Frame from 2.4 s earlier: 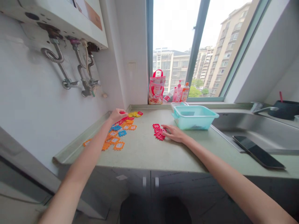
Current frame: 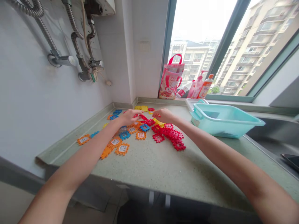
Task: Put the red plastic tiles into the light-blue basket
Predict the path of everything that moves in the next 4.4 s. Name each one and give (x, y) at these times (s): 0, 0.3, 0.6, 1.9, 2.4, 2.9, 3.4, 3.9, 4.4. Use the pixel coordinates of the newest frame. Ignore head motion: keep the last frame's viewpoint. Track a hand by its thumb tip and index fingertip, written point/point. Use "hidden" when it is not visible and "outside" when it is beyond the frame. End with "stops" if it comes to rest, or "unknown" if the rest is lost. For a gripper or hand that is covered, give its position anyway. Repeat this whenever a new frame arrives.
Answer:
first bunch of red square tiles: hidden hidden hidden hidden hidden hidden hidden (176, 141) (188, 139)
yellow plastic tile: (159, 123) (160, 124) (160, 124) hidden (158, 107) (160, 107) stops
left hand: (141, 117)/(143, 115) (146, 125)/(142, 124) (144, 130)/(144, 127) (126, 114)/(128, 113) (134, 116)/(132, 119) (144, 123)/(148, 121) (133, 104)/(133, 105) (132, 145)/(132, 135) (143, 131)/(147, 128)
right hand: (156, 118)/(152, 118) (148, 117)/(143, 116) (150, 115)/(145, 114) unknown

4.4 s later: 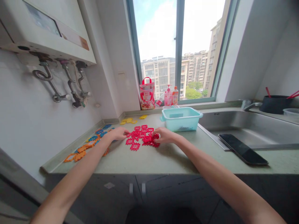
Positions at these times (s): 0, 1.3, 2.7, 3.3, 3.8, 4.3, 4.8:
first bunch of red square tiles: (155, 137) (159, 128) (150, 129) (152, 126) (147, 117) (145, 124) (145, 125)
second bunch of red square tiles: hidden (135, 128) (133, 133) (137, 127) (138, 128) (135, 125) (141, 133)
left hand: (125, 137)/(129, 135) (135, 132)/(135, 127) (132, 137)/(134, 132) (140, 129)/(140, 125) (139, 130)/(139, 126) (138, 127)/(138, 123) (143, 137)/(143, 131)
right hand: (155, 140)/(153, 140) (159, 135)/(155, 126) (151, 130)/(150, 128) (151, 128)/(151, 126) (145, 119)/(145, 117) (144, 127)/(142, 125) (144, 127)/(142, 124)

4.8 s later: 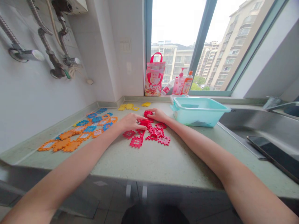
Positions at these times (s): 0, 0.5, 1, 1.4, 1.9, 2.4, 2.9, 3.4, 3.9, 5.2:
first bunch of red square tiles: (149, 113) (149, 113) (150, 110) (149, 120) (147, 130) (157, 125) (158, 126) (158, 112) (155, 118) (182, 93)
second bunch of red square tiles: (144, 123) (134, 116) (133, 117) (133, 118) (145, 117) (149, 119) (148, 119) (149, 121) (146, 121) (151, 120)
left hand: (147, 128)/(147, 120) (137, 119)/(135, 113) (135, 121)/(136, 118) (135, 121)/(136, 117) (146, 120)/(146, 113) (148, 123)/(150, 117) (147, 122)/(149, 117) (148, 123)/(151, 118) (149, 125)/(153, 121) (151, 124)/(154, 118)
right hand: (147, 116)/(145, 112) (148, 115)/(146, 113) (150, 112)/(149, 109) (149, 123)/(148, 119) (152, 133)/(143, 129) (158, 131)/(154, 126) (159, 131)/(155, 126) (156, 116)/(156, 111) (154, 125)/(155, 118) (180, 100)/(182, 93)

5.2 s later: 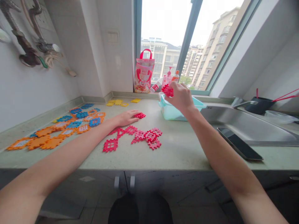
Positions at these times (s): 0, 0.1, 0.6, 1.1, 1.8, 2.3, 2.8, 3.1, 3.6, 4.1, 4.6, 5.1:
first bunch of red square tiles: (168, 91) (179, 94) hidden hidden hidden hidden hidden hidden hidden hidden hidden hidden
second bunch of red square tiles: (140, 116) (140, 117) (142, 119) (150, 119) (175, 102) hidden hidden hidden hidden hidden hidden hidden
third bunch of red square tiles: (154, 133) (154, 133) (154, 133) (154, 133) (154, 133) (154, 133) (156, 123) (147, 122) (145, 126) (147, 125) (150, 122) (163, 126)
fourth bunch of red square tiles: hidden hidden (113, 130) (120, 129) (131, 122) (128, 121) (141, 131) (136, 127) (126, 120) (112, 127) (120, 138) (151, 139)
left hand: (140, 120)/(142, 115) (140, 121)/(143, 115) (134, 115)/(138, 112) (120, 133)/(120, 128) (132, 126)/(131, 121) (128, 127)/(127, 120) (143, 143)/(145, 134) (135, 132)/(141, 125) (125, 124)/(130, 120) (110, 132)/(117, 126) (119, 145)/(126, 138) (149, 145)/(153, 138)
right hand: (166, 98)/(168, 91) (175, 98)/(179, 92) (144, 115)/(142, 108) (148, 123)/(144, 120) (174, 95)/(175, 87) (157, 132)/(147, 126) (157, 127)/(154, 121) (148, 125)/(146, 119) (143, 131)/(143, 126) (149, 130)/(145, 123) (151, 128)/(148, 121) (167, 131)/(161, 123)

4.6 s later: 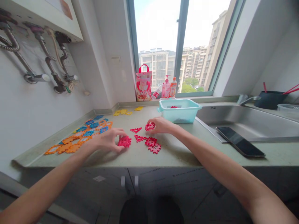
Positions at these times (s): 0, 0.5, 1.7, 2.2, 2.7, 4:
third bunch of red square tiles: (150, 126) (160, 129) (156, 137) (175, 103) hidden hidden
fourth bunch of red square tiles: (124, 142) (150, 141) (143, 127) (142, 127) (159, 101) hidden
red triangular tile: (136, 130) (136, 130) (136, 130) (136, 130) (136, 130) (145, 121)
red triangular tile: (140, 138) (140, 138) (140, 138) (140, 138) (140, 138) (168, 103)
left hand: (123, 147)/(128, 142) (148, 146)/(152, 140) (142, 131)/(143, 130) (141, 131)/(141, 131) (160, 106)/(158, 102) (145, 125)/(145, 117)
right hand: (151, 132)/(148, 126) (163, 133)/(157, 126) (160, 140)/(151, 135) (173, 105)/(172, 100) (165, 120)/(163, 120) (165, 106)/(163, 104)

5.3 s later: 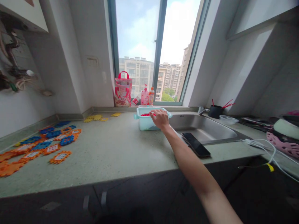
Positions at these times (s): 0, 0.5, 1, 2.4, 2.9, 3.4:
bunch of yellow tiles: (95, 118) (95, 118) (95, 118) (95, 118) (105, 125) (118, 134)
right hand: (150, 113)/(151, 113) (150, 114)/(151, 114) (144, 120)/(141, 115) (103, 122)/(102, 115) (90, 124)/(90, 121) (111, 141)/(110, 136)

